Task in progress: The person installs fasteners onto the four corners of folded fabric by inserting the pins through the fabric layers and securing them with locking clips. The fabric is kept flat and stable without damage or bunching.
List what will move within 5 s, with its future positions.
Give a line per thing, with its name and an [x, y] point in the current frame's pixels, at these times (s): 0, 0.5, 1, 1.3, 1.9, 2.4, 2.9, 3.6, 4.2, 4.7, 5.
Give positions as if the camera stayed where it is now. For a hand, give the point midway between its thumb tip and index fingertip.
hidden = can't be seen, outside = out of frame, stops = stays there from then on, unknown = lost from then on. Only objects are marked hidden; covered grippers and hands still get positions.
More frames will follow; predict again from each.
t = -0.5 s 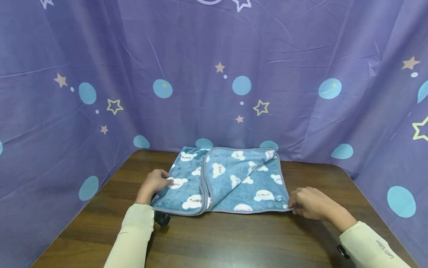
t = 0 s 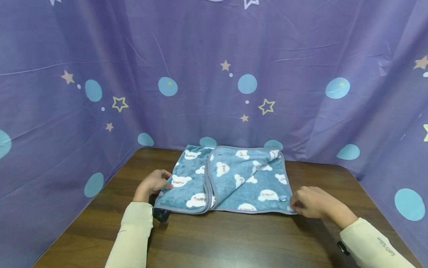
right hand: [290, 210] [260, 185] [225, 163] [214, 159] [206, 154] [206, 157] [207, 160] [211, 158] [233, 165] [266, 187] [280, 204]

